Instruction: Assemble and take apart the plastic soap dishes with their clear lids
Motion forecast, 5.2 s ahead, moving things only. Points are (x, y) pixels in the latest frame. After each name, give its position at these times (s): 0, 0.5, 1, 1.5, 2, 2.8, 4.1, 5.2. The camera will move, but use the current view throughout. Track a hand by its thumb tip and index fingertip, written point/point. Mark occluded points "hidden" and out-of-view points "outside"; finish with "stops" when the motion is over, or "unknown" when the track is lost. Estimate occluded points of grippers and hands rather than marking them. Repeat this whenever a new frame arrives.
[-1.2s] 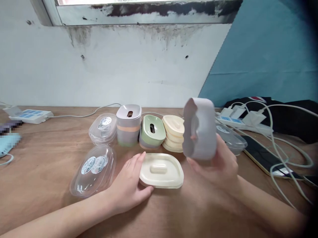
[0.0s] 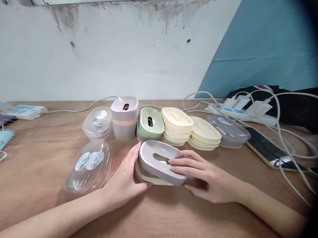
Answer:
cream soap dish base: (153, 178) (160, 166) (160, 165) (160, 165) (160, 164) (160, 164) hidden hidden
gray slotted soap dish: (162, 161) (162, 164) (161, 166) (162, 166) (162, 166) (162, 166) (165, 171) (252, 120)
clear lid with sticker: (87, 165) (87, 165) (87, 165) (87, 165) (87, 165) (107, 151) (165, 166) (257, 110)
left hand: (148, 181)/(144, 143) (151, 181)/(146, 149) (150, 186)/(153, 160) (149, 184)/(154, 159) (147, 183)/(150, 155) (115, 166)/(95, 128) (157, 189)/(166, 158) (158, 189)/(156, 151)
right hand: (187, 183)/(170, 169) (184, 180)/(169, 172) (181, 184)/(167, 161) (181, 184)/(167, 163) (180, 183)/(167, 160) (180, 183)/(173, 148) (185, 186)/(180, 161) (247, 138)/(274, 108)

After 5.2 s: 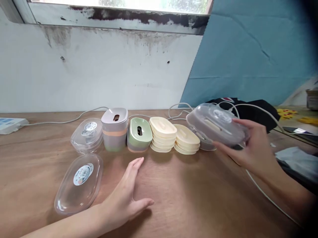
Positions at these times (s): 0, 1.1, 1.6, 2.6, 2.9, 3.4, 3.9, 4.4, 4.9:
gray slotted soap dish: (217, 128) (209, 130) stops
clear lid with sticker: (218, 121) (209, 125) stops
cream soap dish base: (187, 135) (187, 135) (187, 135) (184, 134) (185, 129) (150, 167) (150, 172) stops
left hand: (148, 197)/(145, 159) (147, 193)/(144, 165) (148, 193)/(144, 166) (147, 193)/(144, 166) (147, 194)/(144, 166) (130, 170)/(127, 148) (145, 191)/(140, 163) (146, 187)/(139, 160) (101, 189)/(82, 164)
right hand: (215, 143)/(228, 119) (155, 187)/(142, 170) unknown

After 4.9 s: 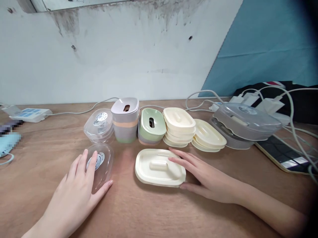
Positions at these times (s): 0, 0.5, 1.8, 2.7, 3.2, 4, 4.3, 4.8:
cream soap dish base: (160, 167) (157, 164) (152, 170) (153, 177) (164, 169) (165, 170) (164, 168) (162, 168)
green slotted soap dish: (153, 124) (150, 124) (167, 160) (170, 165) (167, 170) (167, 172) (166, 170) (164, 170)
left hand: (112, 179)/(94, 153) (109, 176)/(96, 154) (144, 177)/(152, 155) (145, 179)/(150, 149) (152, 187)/(150, 150) (151, 188)/(154, 156) (150, 186)/(152, 156) (117, 183)/(110, 155)
right hand: (181, 185)/(168, 159) (148, 141)/(146, 126) (184, 185)/(169, 171) (185, 196)/(175, 177) (187, 193)/(176, 179) (187, 196)/(170, 165) (186, 193)/(170, 158) (186, 189)/(170, 158)

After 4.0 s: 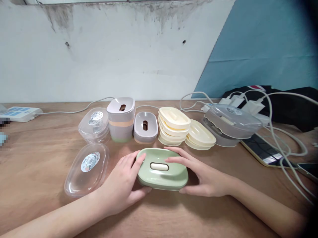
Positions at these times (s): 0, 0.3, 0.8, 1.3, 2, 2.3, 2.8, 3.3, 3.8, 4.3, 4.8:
clear lid with sticker: (87, 170) (87, 170) (87, 170) (89, 169) (91, 168) (94, 163) (142, 153) (147, 159) (154, 163) (155, 164) (159, 165)
left hand: (146, 185)/(149, 154) (145, 184)/(147, 155) (112, 182)/(106, 154) (99, 175)/(84, 152) (95, 176)/(85, 152) (97, 174)/(82, 142) (144, 173)/(128, 135) (145, 181)/(137, 142) (148, 187)/(147, 147) (148, 186)/(153, 156) (148, 186)/(149, 156)
right hand: (181, 192)/(164, 162) (180, 189)/(164, 156) (179, 185)/(164, 156) (180, 185)/(163, 157) (179, 185)/(163, 157) (179, 185)/(164, 155) (176, 187)/(166, 145) (177, 187)/(167, 145) (177, 187)/(172, 140) (177, 188)/(168, 145) (177, 187)/(172, 154)

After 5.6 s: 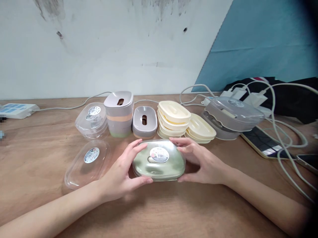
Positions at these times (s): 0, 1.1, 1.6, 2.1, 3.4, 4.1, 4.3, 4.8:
green slotted soap dish: (159, 163) (160, 164) (204, 164) (256, 164) stops
clear lid with sticker: (159, 159) (160, 160) (206, 157) (256, 153) stops
cream soap dish base: (201, 126) (201, 126) (201, 126) (201, 126) (201, 126) (195, 125) (195, 125) (195, 119)
left hand: (151, 179)/(150, 146) (150, 184)/(152, 150) (140, 173)/(150, 154) (148, 179)/(151, 156) (147, 177)/(148, 152) unknown
right hand: (179, 180)/(175, 151) (175, 182)/(166, 155) unknown

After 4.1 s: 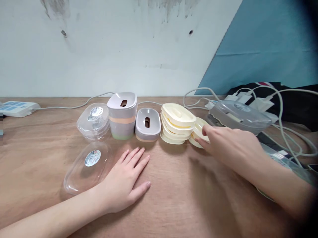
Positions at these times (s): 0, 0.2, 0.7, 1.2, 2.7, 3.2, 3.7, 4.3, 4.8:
cream soap dish base: (201, 130) (201, 129) (201, 123) (196, 114) (158, 165) (155, 166) (156, 166) (157, 166) (163, 178)
gray slotted soap dish: (148, 123) (148, 123) (148, 123) (148, 123) (148, 123) (148, 120) (149, 120) (144, 133) (158, 160)
right hand: (198, 137)/(208, 142) (202, 140)/(207, 144) (203, 129)/(209, 136) (204, 135)/(206, 132) (174, 182)/(167, 152) (174, 183)/(165, 152) (174, 184)/(166, 152) (174, 183)/(165, 151) (176, 181)/(165, 149)

